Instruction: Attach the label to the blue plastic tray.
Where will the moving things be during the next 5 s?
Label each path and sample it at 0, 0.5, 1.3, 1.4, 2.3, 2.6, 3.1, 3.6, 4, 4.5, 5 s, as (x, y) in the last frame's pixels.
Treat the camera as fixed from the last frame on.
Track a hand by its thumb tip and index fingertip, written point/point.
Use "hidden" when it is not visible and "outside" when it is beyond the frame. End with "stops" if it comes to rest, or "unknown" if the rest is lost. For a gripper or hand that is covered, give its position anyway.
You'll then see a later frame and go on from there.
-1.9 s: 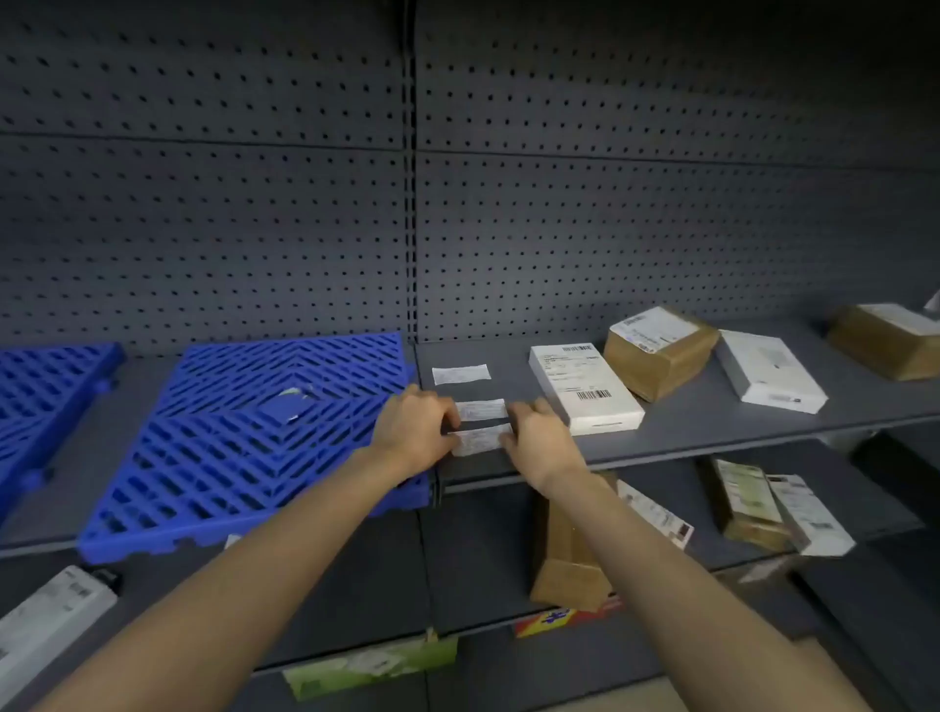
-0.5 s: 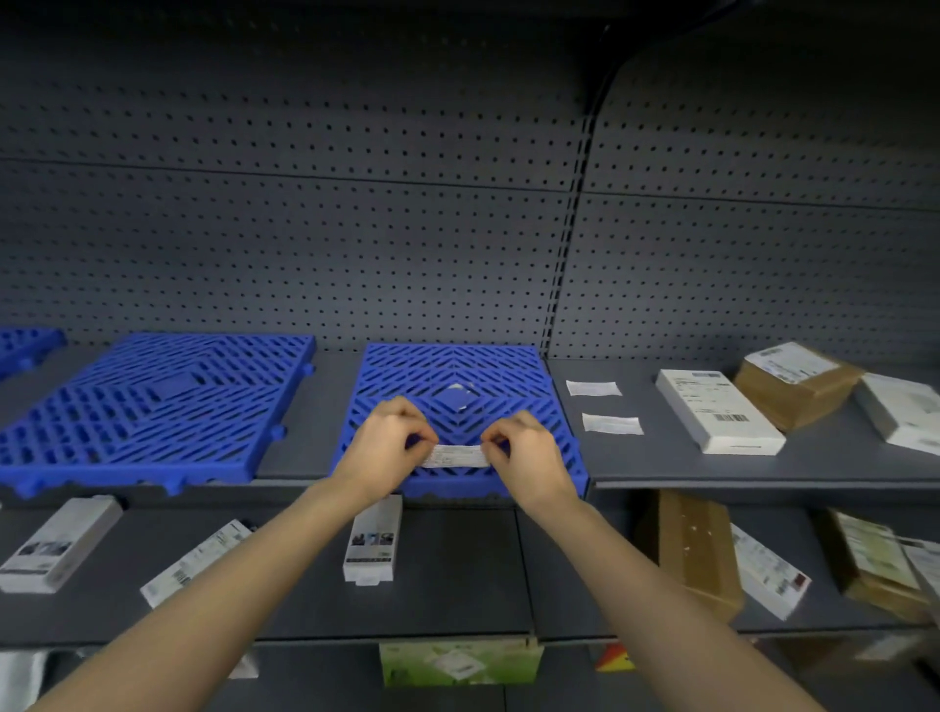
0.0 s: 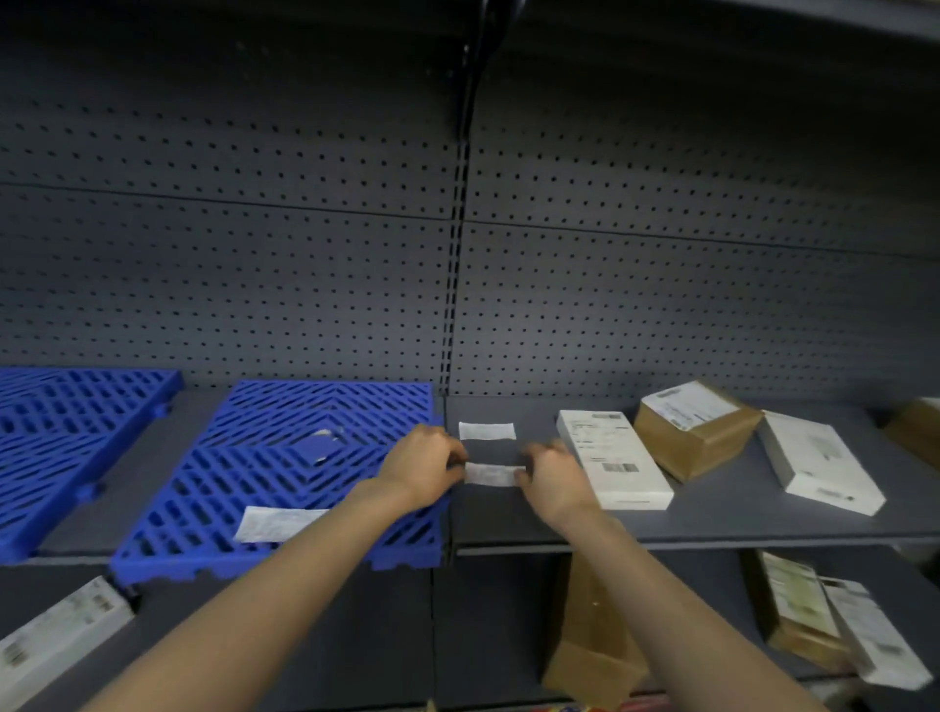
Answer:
white paper label: (493, 474) (487, 473) outside outside outside hidden hidden hidden hidden outside outside
white paper label: (488, 430) (488, 430) (488, 430) (488, 430) (488, 430) (488, 430) (488, 430) (489, 431) (485, 432) (409, 429) outside
left hand: (464, 462)/(465, 451) (462, 460)/(467, 455) outside outside outside outside (386, 478)/(392, 464) (475, 424)/(476, 403) (469, 430)/(478, 418) (369, 431)/(384, 430) outside
right hand: (519, 466)/(522, 452) (515, 465)/(512, 467) outside outside outside (56, 482)/(92, 461) (465, 512)/(475, 507) (516, 430)/(511, 421) (508, 424)/(506, 419) (430, 424)/(436, 419) outside

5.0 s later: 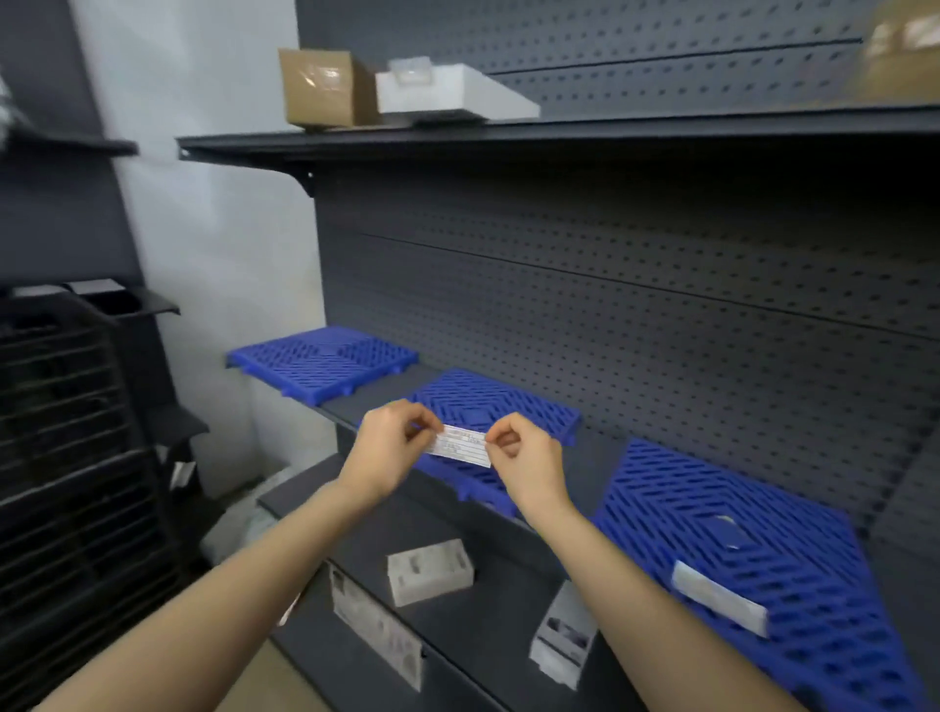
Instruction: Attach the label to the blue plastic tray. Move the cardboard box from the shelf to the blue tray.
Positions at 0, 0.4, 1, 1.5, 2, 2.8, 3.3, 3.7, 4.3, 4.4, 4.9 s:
white paper label: (463, 445) (285, 391) (283, 363) (286, 367) (287, 366) (287, 366) (287, 366) (287, 366) (287, 366) hidden hidden
plain-topped brown cardboard box: (327, 88) (327, 88) (327, 88) (327, 88) (327, 88) (327, 88) (328, 92) (261, 77) (368, 302) (442, 349) (668, 442)
left hand: (423, 439)/(436, 436) (249, 384)/(261, 377) (260, 352)/(271, 346) (268, 356)/(276, 354) (258, 320)/(266, 319) (199, 115)/(197, 60) (291, 119)/(287, 34) (242, 140)/(208, 42) (330, 375)/(311, 264) (399, 414)/(398, 307) (644, 464)/(659, 417)
right hand: (494, 450)/(488, 444) (310, 391)/(297, 387) (296, 362)/(295, 360) (291, 361)/(295, 362) (281, 333)/(288, 332) (235, 118)/(249, 65) (314, 105)/(334, 35) (258, 110)/(249, 30) (376, 355)/(386, 271) (448, 399)/(470, 317) (682, 477)/(703, 425)

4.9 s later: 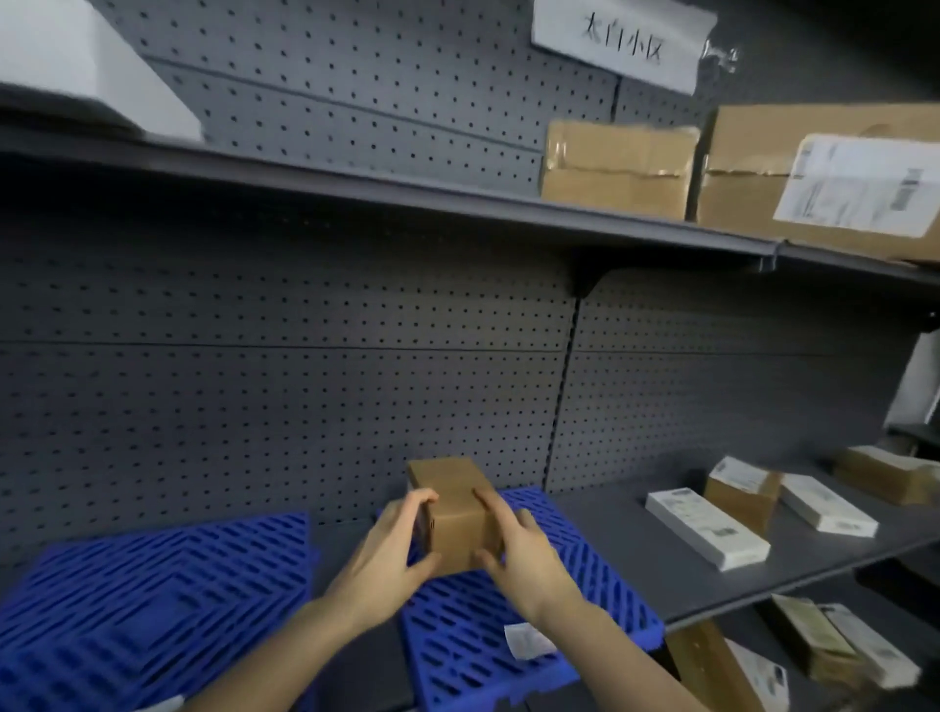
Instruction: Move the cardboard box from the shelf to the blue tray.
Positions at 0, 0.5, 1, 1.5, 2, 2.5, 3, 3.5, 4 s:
flat cardboard box with large label: (618, 170) (618, 170) (618, 170) (618, 170) (618, 171) (826, 134) (653, 447) (534, 497) (530, 491)
left hand: (443, 551)/(438, 493) (440, 550)/(439, 491) (501, 470)/(507, 446) (728, 189)/(708, 100) (642, 177)/(597, 99) (790, 212)/(828, 110) (648, 495)/(658, 436) (519, 504)/(517, 467) (658, 471)/(653, 444)
right hand: (479, 542)/(475, 481) (475, 546)/(472, 481) (573, 504)/(561, 445) (798, 259)/(822, 162) (680, 168)/(703, 102) (873, 254)/(920, 159) (715, 493)/(716, 435) (574, 512)/(565, 470) (698, 466)/(687, 458)

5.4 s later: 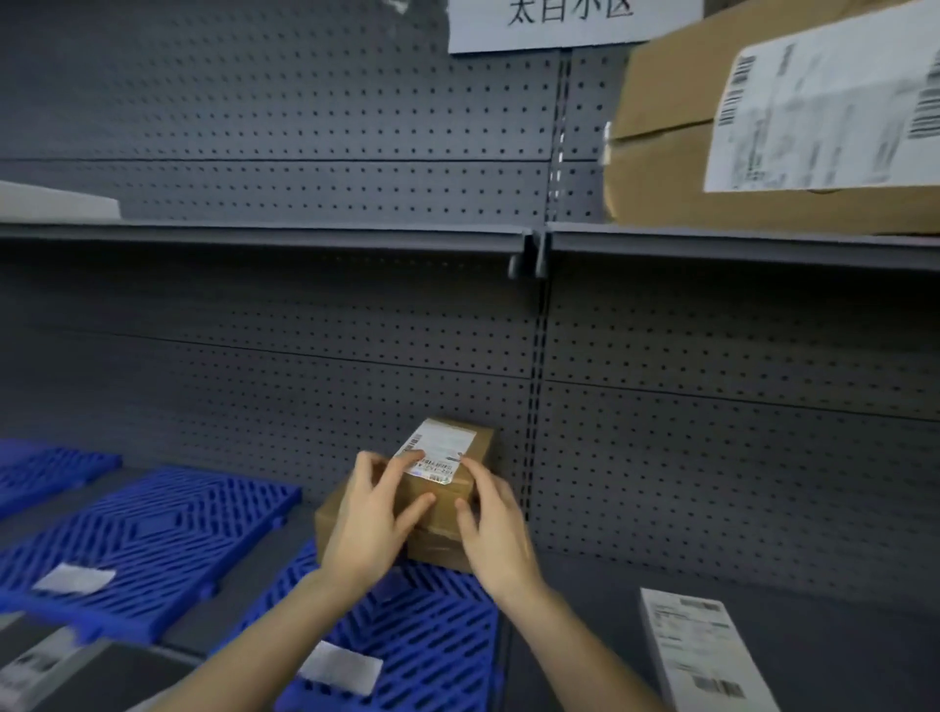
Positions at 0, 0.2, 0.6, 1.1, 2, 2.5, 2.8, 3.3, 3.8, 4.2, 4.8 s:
taped cardboard box with label: (438, 473) (406, 472) (406, 464) hidden hidden hidden (399, 474) stops
small cardboard box with label: outside outside outside outside outside outside outside (525, 633) (443, 581) (435, 575) (435, 575)
white box with barcode label: (705, 652) (705, 652) (705, 652) (705, 652) (705, 652) (705, 652) (705, 652) (705, 652) (705, 652) (705, 652) (721, 678)
left hand: (430, 494)/(420, 452) (388, 498)/(381, 456) (409, 482)/(408, 443) (903, 629)/(919, 618) outside outside outside (554, 703)/(527, 620) (451, 635)/(430, 558) (497, 649)/(477, 589) outside/(707, 682)
right hand: (458, 495)/(459, 452) (420, 493)/(418, 455) (436, 498)/(451, 444) outside outside outside outside (583, 670)/(578, 611) (477, 622)/(481, 556) (557, 651)/(563, 579) outside/(751, 692)

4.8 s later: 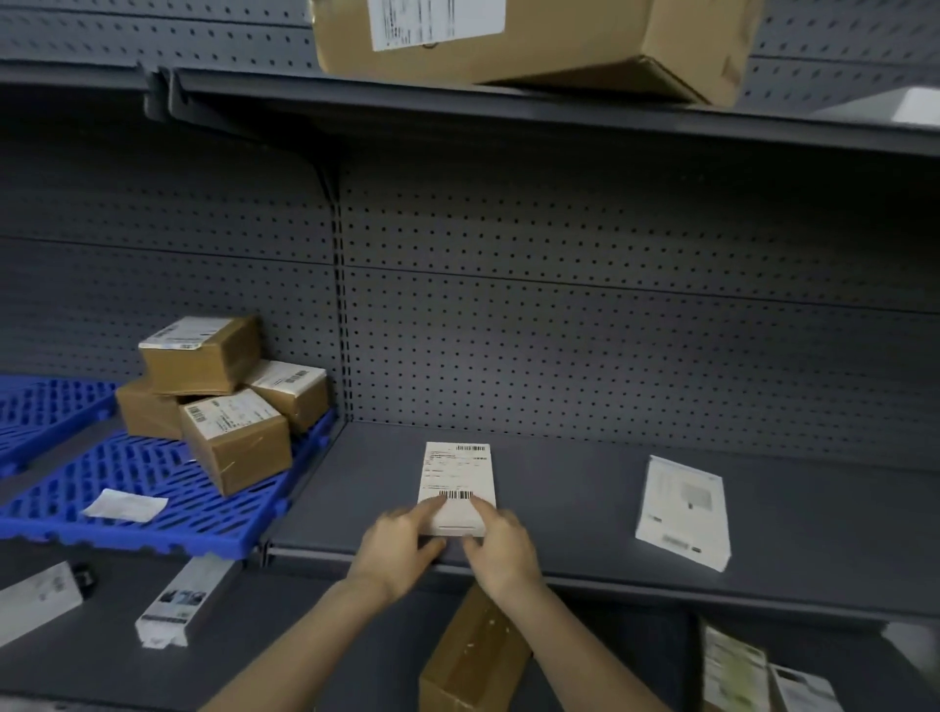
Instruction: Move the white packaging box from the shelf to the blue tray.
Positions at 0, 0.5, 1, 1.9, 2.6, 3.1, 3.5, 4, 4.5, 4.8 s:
white box with barcode label: (457, 486) (269, 435) outside (42, 403) (55, 406) stops
white box with hang tab: outside outside outside outside outside outside outside outside outside (58, 395)
left hand: (441, 537)/(440, 487) (218, 508)/(224, 457) outside outside outside outside outside outside outside outside
right hand: (466, 532)/(472, 491) (285, 504)/(270, 458) outside outside/(19, 399) outside outside outside outside outside outside

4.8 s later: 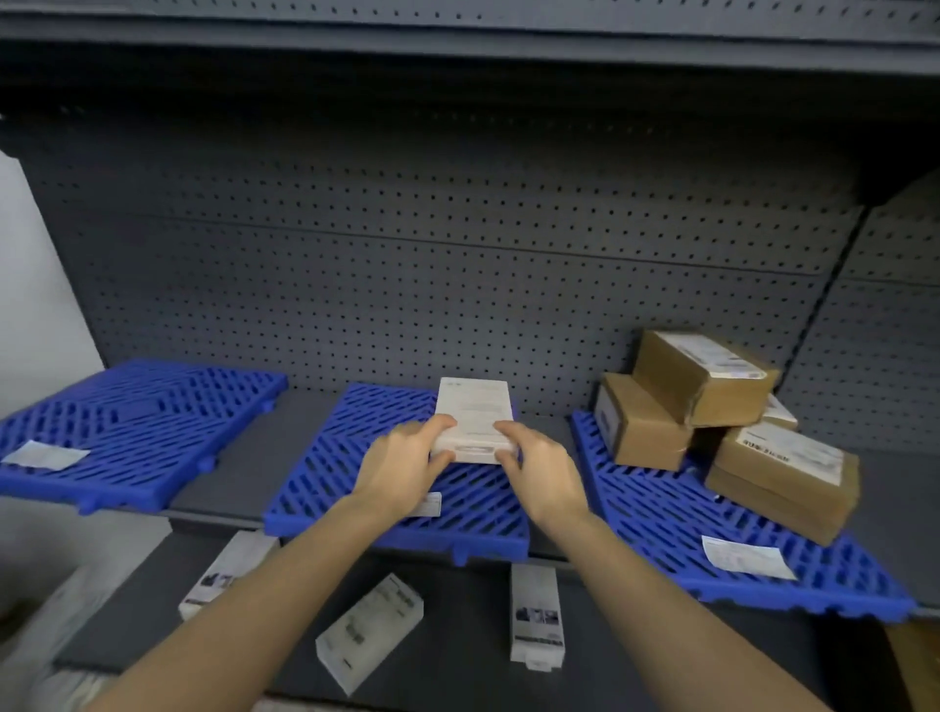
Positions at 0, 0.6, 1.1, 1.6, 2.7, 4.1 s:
left hand: (452, 446)/(452, 415) (440, 452)/(441, 409) (591, 523)/(603, 501) outside outside outside
right hand: (502, 446)/(498, 419) (518, 452)/(522, 413) (695, 539)/(691, 507) outside outside outside

